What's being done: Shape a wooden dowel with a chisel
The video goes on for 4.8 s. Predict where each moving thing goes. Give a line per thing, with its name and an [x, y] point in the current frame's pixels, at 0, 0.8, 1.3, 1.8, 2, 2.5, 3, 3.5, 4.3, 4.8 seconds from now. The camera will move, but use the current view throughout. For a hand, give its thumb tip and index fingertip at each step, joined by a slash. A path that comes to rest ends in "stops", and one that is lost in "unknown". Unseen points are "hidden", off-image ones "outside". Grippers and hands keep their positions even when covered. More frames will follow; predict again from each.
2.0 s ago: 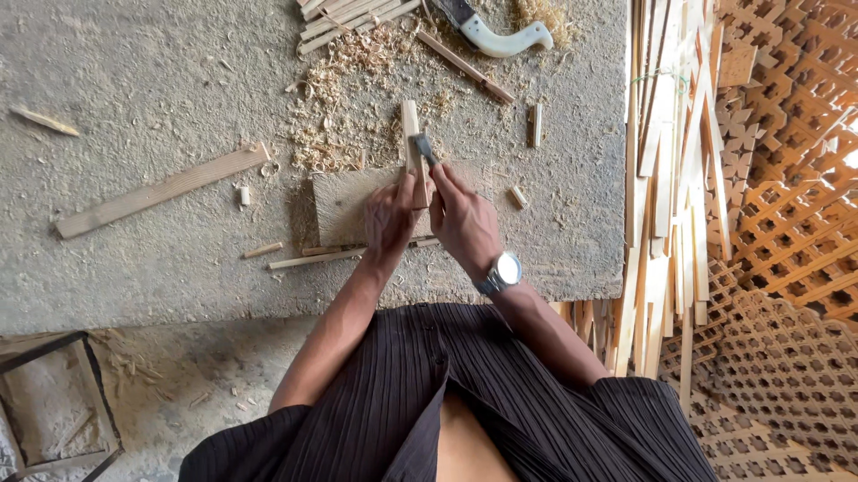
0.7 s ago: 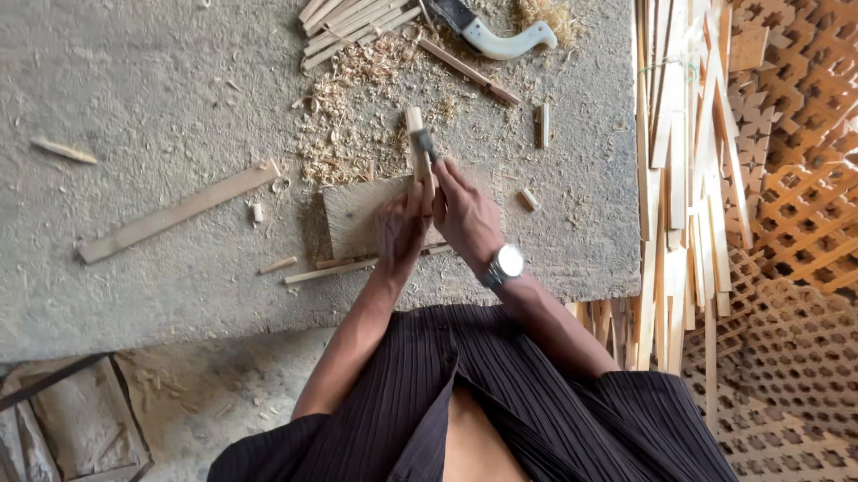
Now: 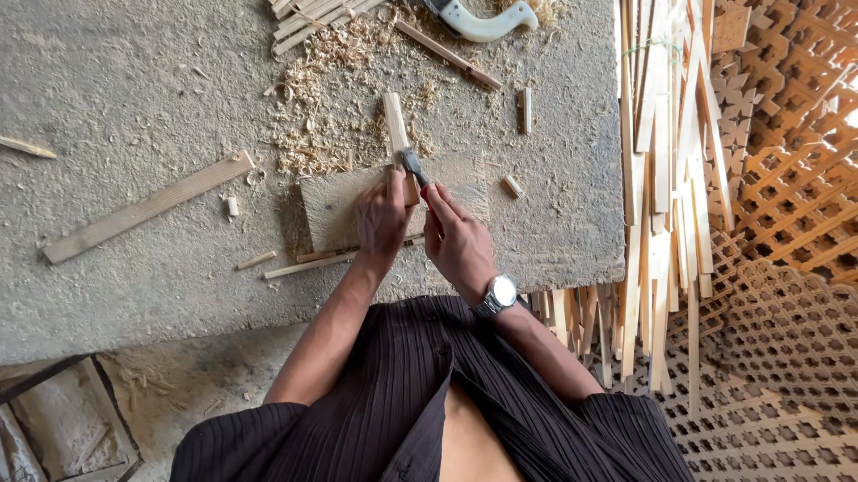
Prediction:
red-handled chisel: [421, 181] [436, 177] [431, 176] [423, 168] [425, 175] [424, 172] [417, 164] [412, 155] [407, 145] [407, 150]
left hand: [420, 185]/[405, 176] [419, 182]/[403, 181] [422, 188]/[399, 176] [424, 187]/[399, 167] [422, 186]/[399, 168] [422, 186]/[396, 165] [415, 181]/[399, 164] [412, 179]/[399, 167] [401, 177]/[400, 179] [403, 176]/[402, 178]
right hand: [430, 217]/[424, 191] [445, 212]/[438, 186] [440, 211]/[430, 187] [430, 203]/[424, 177] [434, 211]/[426, 185] [433, 209]/[423, 182] [425, 200]/[415, 172] [420, 192]/[407, 164] [413, 188]/[405, 151] [414, 187]/[402, 155]

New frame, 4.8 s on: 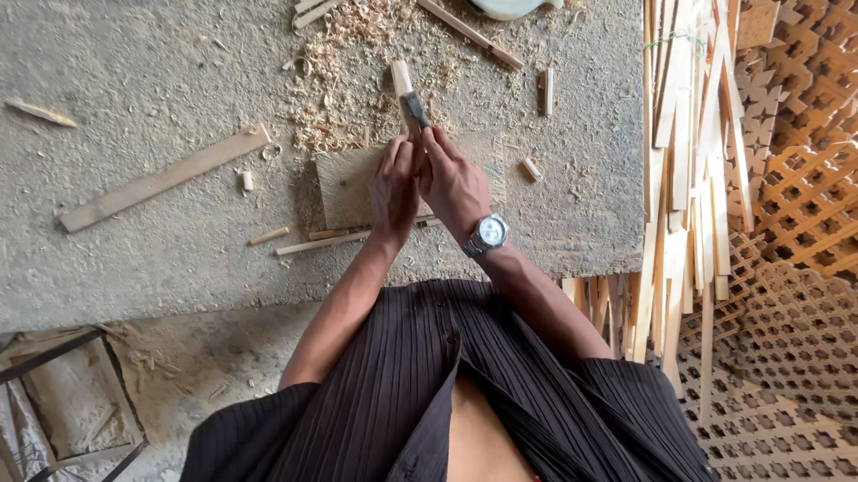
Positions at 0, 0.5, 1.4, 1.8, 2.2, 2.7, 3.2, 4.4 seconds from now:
red-handled chisel: [425, 126] [422, 107] [430, 131] [431, 134] [431, 132] [430, 133] [424, 127] [424, 120]
left hand: [418, 157]/[417, 159] [429, 171]/[422, 166] [427, 161]/[415, 154] [428, 158]/[414, 148] [426, 156]/[413, 144] [428, 159]/[414, 148] [418, 160]/[412, 146] [416, 154]/[414, 150]
right hand: [430, 164]/[419, 131] [424, 144]/[415, 117] [438, 165]/[425, 140] [436, 164]/[427, 140] [434, 164]/[427, 139] [435, 167]/[424, 143] [431, 168]/[420, 138] [428, 162]/[419, 127]

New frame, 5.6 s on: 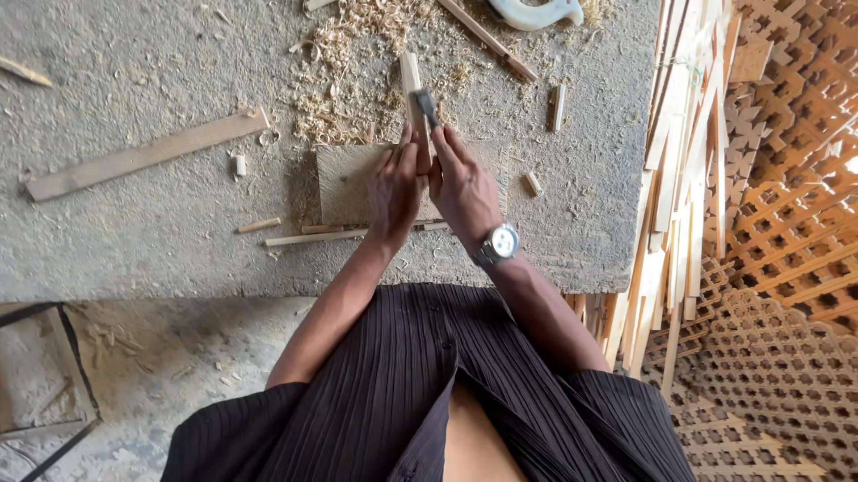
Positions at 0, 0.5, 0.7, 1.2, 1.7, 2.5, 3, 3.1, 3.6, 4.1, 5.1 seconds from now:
red-handled chisel: [434, 123] [431, 118] [431, 120] [428, 123] [429, 116] [429, 124] [430, 98] [437, 118] [437, 125] [439, 99] [438, 91]
right hand: [441, 161]/[432, 130] [437, 157]/[430, 128] [437, 158]/[430, 128] [433, 168]/[426, 134] [430, 161]/[424, 126] [430, 166]/[424, 130] [426, 141]/[422, 106] [436, 162]/[431, 125] [439, 165]/[431, 136] [439, 137]/[431, 108] [435, 129]/[430, 99]

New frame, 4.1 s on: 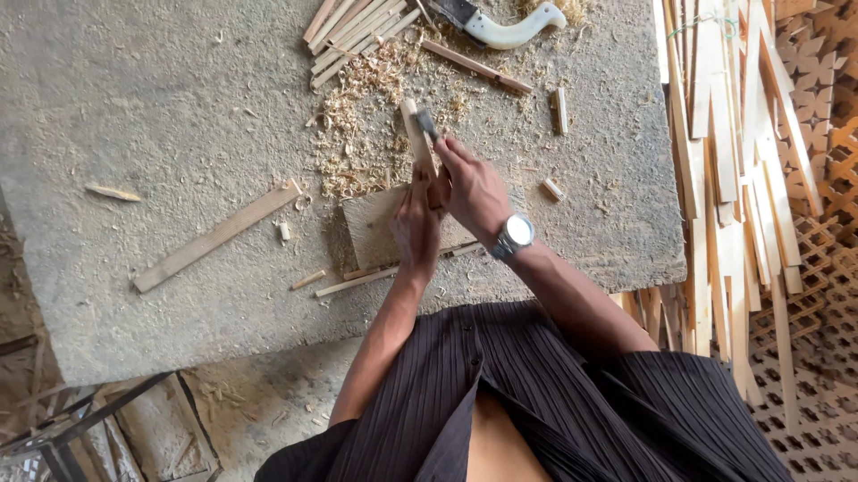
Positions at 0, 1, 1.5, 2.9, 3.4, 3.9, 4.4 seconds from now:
left hand: [444, 200]/[430, 178] [446, 199]/[429, 178] [442, 194]/[430, 183] [431, 200]/[429, 179] [434, 187]/[426, 170] [442, 199]/[422, 166] [444, 203]/[420, 162]
right hand: [443, 173]/[430, 148] [438, 166]/[428, 141] [449, 197]/[436, 163] [436, 184]/[430, 153] [437, 175]/[426, 143] [446, 178]/[431, 140] [444, 171]/[429, 135]

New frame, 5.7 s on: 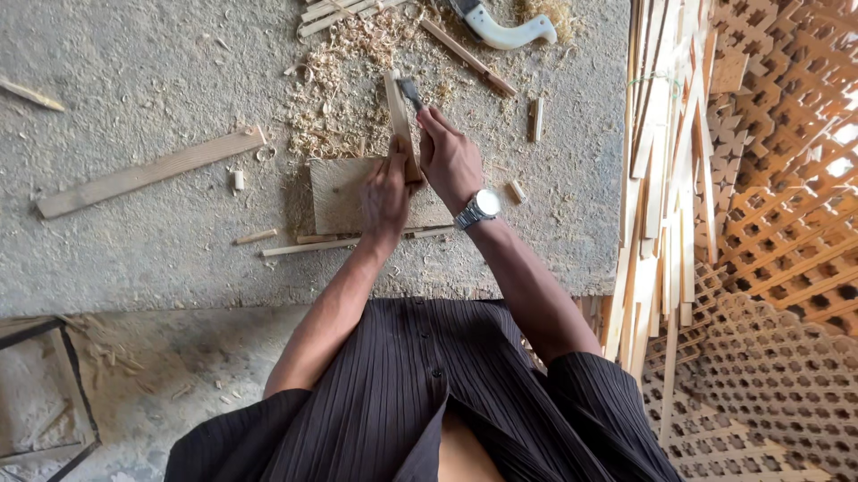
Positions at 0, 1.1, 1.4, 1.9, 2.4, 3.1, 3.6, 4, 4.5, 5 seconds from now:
red-handled chisel: [420, 107] [412, 101] [412, 109] [416, 126] [417, 128] [418, 118] [417, 108] [412, 120] stops
left hand: [423, 189]/[407, 166] [424, 180]/[413, 147] [423, 178]/[412, 149] [428, 176]/[411, 148] [416, 173]/[404, 154] [416, 177]/[405, 159] [416, 166]/[400, 151] [407, 164]/[396, 150] stops
right hand: [421, 133]/[413, 113] [415, 129]/[407, 107] [413, 138]/[405, 115] [420, 155]/[416, 134] [419, 157]/[410, 136] [418, 148]/[413, 122] [417, 139]/[411, 120] [411, 151]/[401, 130] [406, 156]/[401, 136] [404, 158]/[398, 129]

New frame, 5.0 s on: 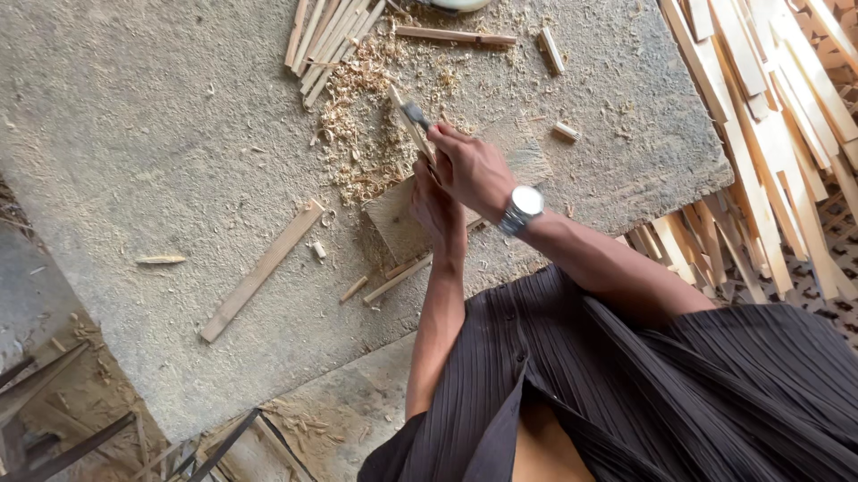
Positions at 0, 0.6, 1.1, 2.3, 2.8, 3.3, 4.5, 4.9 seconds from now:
red-handled chisel: [429, 127] [421, 116] [419, 111] [417, 117] [413, 117] [429, 114] [498, 151] [500, 152]
pale wooden dowel blank: [420, 137] [416, 135] [415, 131] [418, 140] [414, 135] [418, 126] [429, 150] [432, 148]
left hand: [443, 163]/[430, 159] [448, 161]/[434, 156] [449, 160]/[437, 151] [447, 166]/[431, 166] [454, 160]/[435, 165] [452, 159]/[439, 159] [439, 222]/[426, 206] [428, 202]/[406, 184]
right hand: [440, 160]/[422, 137] [430, 142]/[413, 125] [430, 138]/[412, 120] [427, 147]/[413, 130] [423, 149]/[407, 128] [433, 139]/[419, 120] [525, 199]/[519, 150] [522, 200]/[517, 156]

